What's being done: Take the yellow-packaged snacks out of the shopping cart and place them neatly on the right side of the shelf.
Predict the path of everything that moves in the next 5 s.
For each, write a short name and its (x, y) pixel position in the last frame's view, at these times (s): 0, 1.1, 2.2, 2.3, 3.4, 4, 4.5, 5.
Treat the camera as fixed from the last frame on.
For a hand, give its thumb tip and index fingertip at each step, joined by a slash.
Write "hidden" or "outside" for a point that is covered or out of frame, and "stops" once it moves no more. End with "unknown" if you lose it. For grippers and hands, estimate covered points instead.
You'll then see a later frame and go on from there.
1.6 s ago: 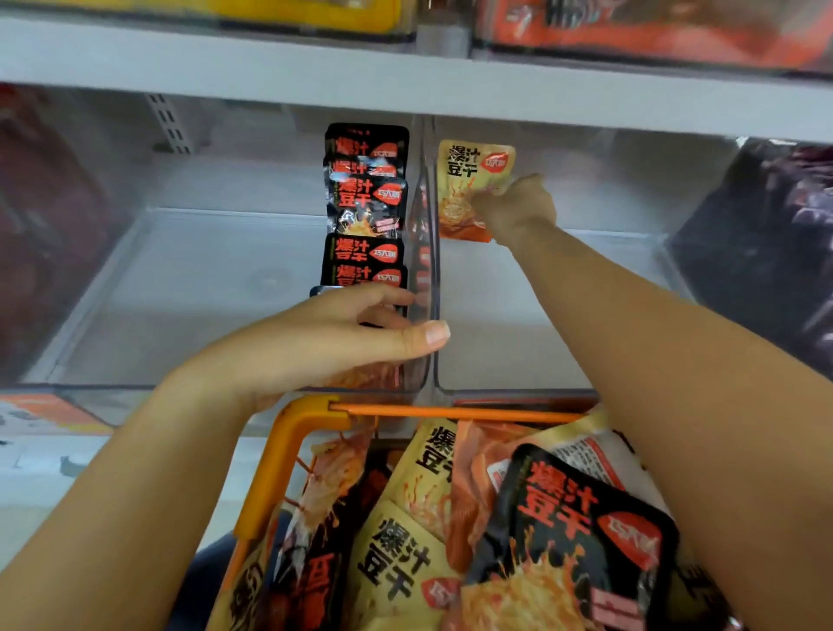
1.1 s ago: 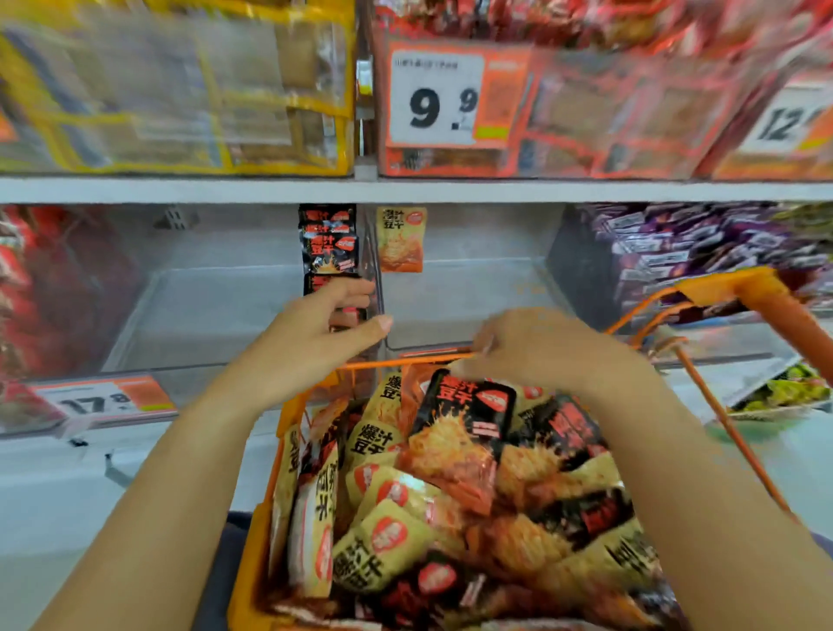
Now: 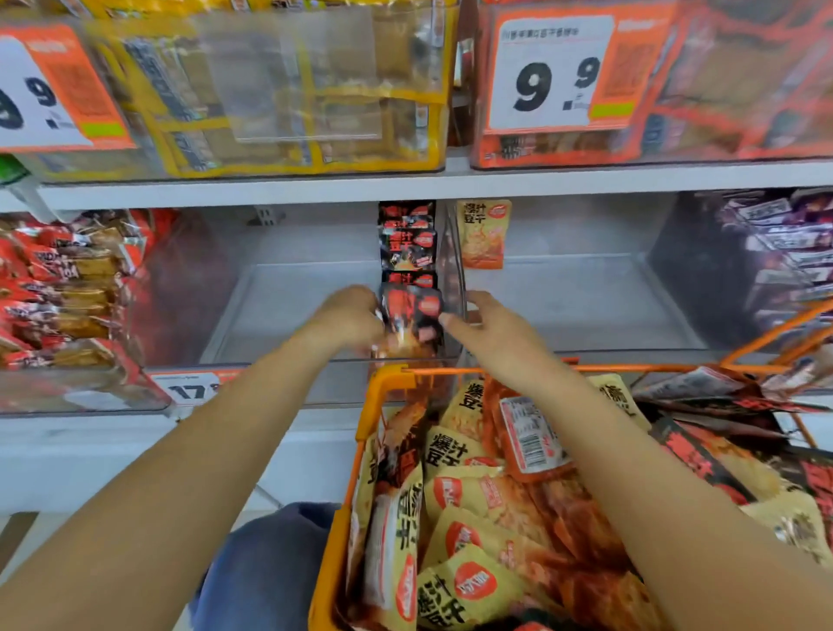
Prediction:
black snack pouch: (406, 323) (409, 316) (416, 275) (415, 275) (401, 291) stops
yellow snack pouch: (394, 546) (394, 546) (394, 546) (394, 546) (394, 546) (503, 336) (557, 253) (487, 238)
left hand: (388, 338)/(382, 329) (425, 335)/(400, 324) (422, 303)/(390, 258) (422, 305)/(386, 250) (383, 346)/(383, 345) (474, 367)/(492, 341) (485, 293)/(465, 258) (477, 299)/(460, 263)
right hand: (441, 309)/(460, 284) (448, 316)/(455, 277) (451, 317)/(456, 274) (451, 316)/(456, 273) (346, 496)/(456, 520) (646, 200)/(613, 271) (558, 252)/(562, 247) (490, 243)/(497, 241)

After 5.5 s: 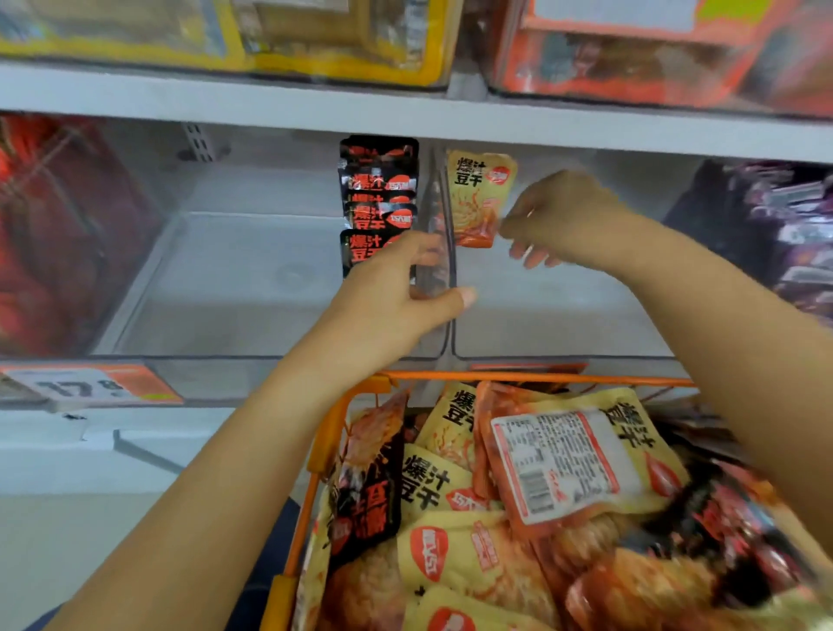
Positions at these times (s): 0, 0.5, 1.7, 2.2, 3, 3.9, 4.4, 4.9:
yellow snack pouch: (573, 458) (534, 473) (573, 244) (493, 211) (482, 281) (482, 281) (482, 281) hidden
yellow snack pouch: hidden hidden (540, 451) (540, 451) (540, 451) (593, 344) (541, 257) (493, 286)
left hand: (475, 284)/(448, 228) (471, 247)/(465, 226) (495, 317)/(469, 205) (483, 323)/(467, 196) (492, 333)/(462, 214) (551, 344)/(539, 343) (476, 329)/(469, 229) (468, 329)/(475, 228)
right hand: (494, 224)/(505, 243) (535, 456)/(499, 414) (567, 249)/(567, 236) (488, 211)/(507, 208) (517, 274)/(519, 288) (614, 263)/(576, 268) (539, 261)/(542, 252) (475, 286)/(497, 280)

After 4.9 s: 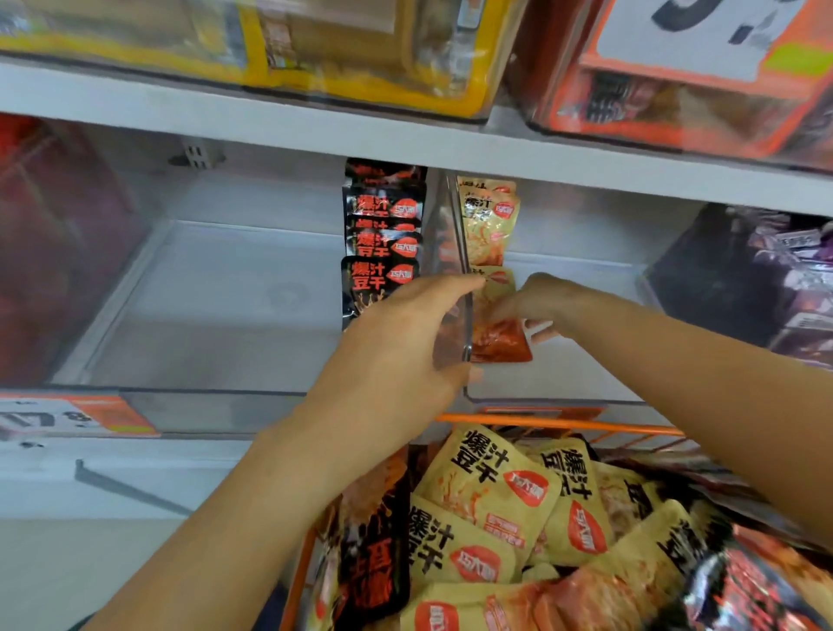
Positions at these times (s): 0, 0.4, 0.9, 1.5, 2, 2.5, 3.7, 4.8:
yellow snack pouch: (497, 316) (514, 254) (491, 228) (495, 234) (495, 234) (495, 234) hidden hidden
yellow snack pouch: (488, 488) (488, 488) (488, 488) (496, 516) (579, 361) (502, 279) (497, 293) (497, 293)
yellow snack pouch: (456, 549) (456, 549) (456, 549) (456, 549) (456, 549) (456, 549) (435, 583) (543, 290)
left hand: (480, 369)/(492, 262) (481, 363)/(497, 253) (478, 366)/(492, 261) (477, 374)/(493, 264) (541, 359)/(529, 343) (490, 364)/(492, 256) (466, 336)/(458, 264) (511, 339)/(471, 231)
right hand: (477, 315)/(498, 309) (494, 272)/(511, 256) (474, 248)/(483, 254) (497, 480)/(530, 483) (604, 305)/(585, 290) (508, 288)/(520, 289) (437, 569)/(473, 570) (546, 272)/(553, 268)

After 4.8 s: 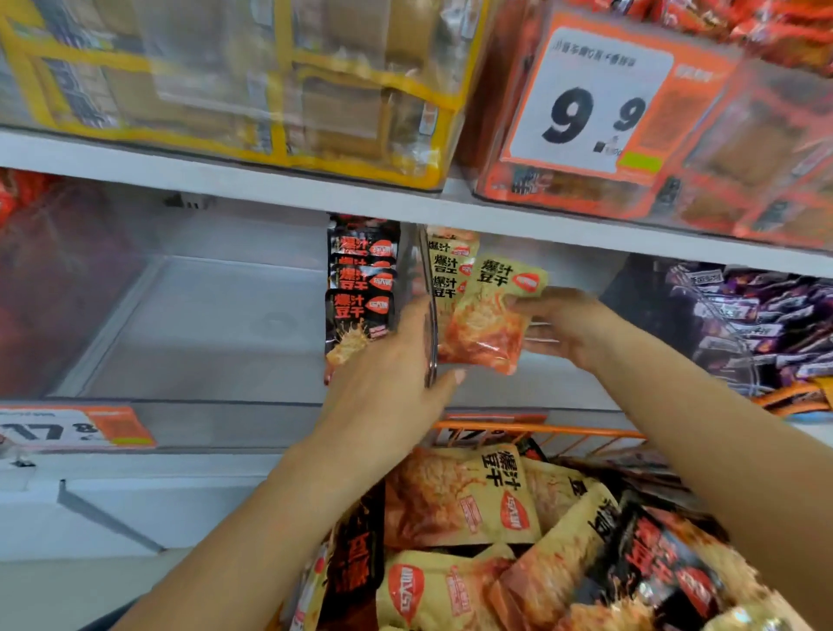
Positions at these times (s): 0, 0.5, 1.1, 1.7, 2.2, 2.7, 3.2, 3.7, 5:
yellow snack pouch: (492, 315) (455, 325) (457, 316) (457, 316) (457, 316) (457, 316) hidden hidden hidden
yellow snack pouch: (458, 494) (458, 494) (458, 494) (446, 508) (488, 415) (531, 321) (458, 337) (454, 293) (452, 296)
yellow snack pouch: (442, 591) (442, 591) (442, 591) (442, 591) (442, 591) (442, 591) (442, 591) (442, 591) (497, 368)
left hand: (468, 354)/(435, 269) (453, 355)/(427, 280) (455, 356)/(428, 288) (433, 335)/(423, 307) (491, 387)/(479, 375) (476, 374)/(439, 282) (449, 379)/(431, 281) (450, 381)/(432, 280) (503, 377)/(496, 363)
right hand: (500, 302)/(506, 299) (440, 334)/(457, 323) (472, 306)/(482, 287) (468, 476)/(497, 482) (504, 335)/(505, 331) (537, 314)/(531, 311) (445, 349)/(455, 339) (444, 317)/(463, 297) (512, 385)/(487, 373)

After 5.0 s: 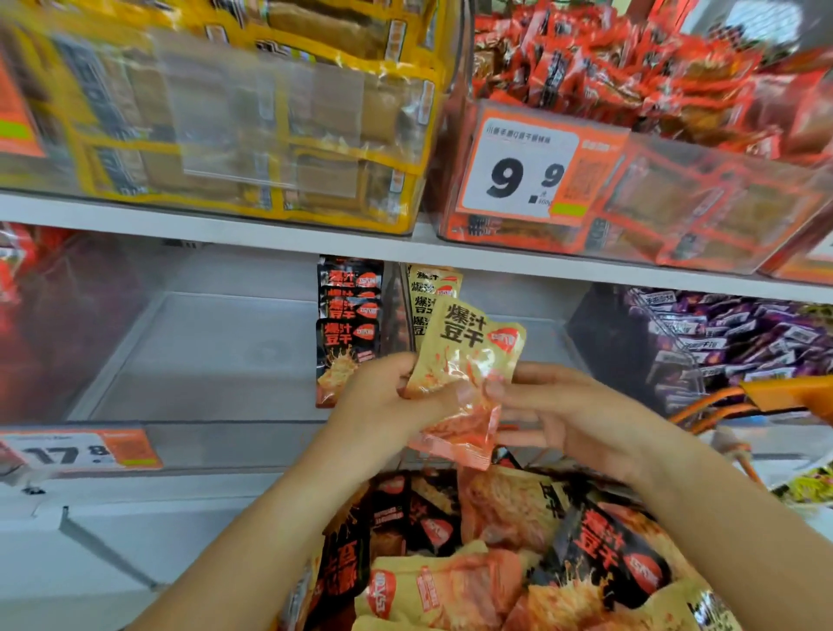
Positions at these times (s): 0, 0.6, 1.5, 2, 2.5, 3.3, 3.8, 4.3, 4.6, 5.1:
yellow snack pouch: (465, 380) (447, 361) (441, 377) (441, 377) hidden hidden hidden hidden hidden hidden
yellow snack pouch: (440, 588) (440, 588) (440, 588) (436, 552) (463, 414) (445, 387) (436, 344) (444, 385) (444, 385) hidden
yellow snack pouch: hidden hidden hidden hidden (452, 587) (452, 587) (452, 587) (456, 587) (468, 508) (479, 404)
left hand: (469, 388)/(464, 377) (427, 375)/(411, 326) (424, 379)/(409, 333) (415, 368)/(412, 345) (441, 377)/(433, 352) (381, 350)/(400, 344) (387, 355)/(408, 351) (415, 369)/(438, 370) (432, 376)/(451, 379) (449, 387)/(450, 380)
right hand: (475, 394)/(457, 385) (451, 363)/(450, 360) (440, 355)/(457, 358) (447, 536)/(469, 530) (463, 397)/(454, 394) (443, 402)/(452, 395) (425, 352)/(437, 348) (457, 563)/(505, 543) (447, 453)/(458, 458) (479, 391)/(475, 374)

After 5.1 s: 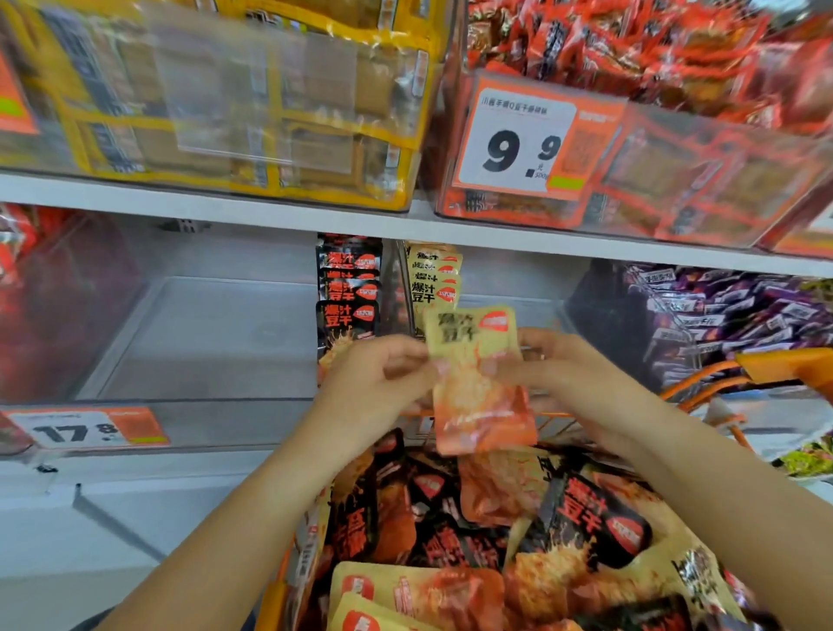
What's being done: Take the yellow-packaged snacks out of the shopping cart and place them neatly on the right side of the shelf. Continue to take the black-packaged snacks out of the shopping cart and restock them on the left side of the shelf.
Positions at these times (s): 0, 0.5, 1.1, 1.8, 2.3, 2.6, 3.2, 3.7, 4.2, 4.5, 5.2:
yellow snack pouch: (478, 380) (444, 362) (439, 327) (449, 354) stops
black snack pouch: (573, 540) (573, 540) (573, 540) (557, 549) (317, 333) (325, 343) (392, 369) (392, 369) (392, 369) hidden hidden
black snack pouch: hidden hidden hidden hidden hidden hidden hidden (437, 437) (480, 398) (453, 404) (349, 363)
left hand: (447, 363)/(448, 357) (416, 357)/(406, 308) (420, 357)/(407, 324) (437, 360)/(432, 320) (334, 313)/(326, 330) (327, 351)/(309, 352) (354, 349)/(370, 347) (424, 383)/(428, 394) (459, 449)/(456, 407) (419, 379)/(422, 371) (355, 383)/(322, 387)
right hand: (477, 367)/(474, 351) (442, 371)/(462, 364) (425, 342)/(442, 313) (578, 512)/(593, 495) (440, 336)/(451, 307) (381, 377)/(401, 324) (444, 378)/(439, 358) (503, 388)/(466, 407) (489, 407)/(481, 398) (486, 434)/(471, 409) (468, 412)/(474, 381)

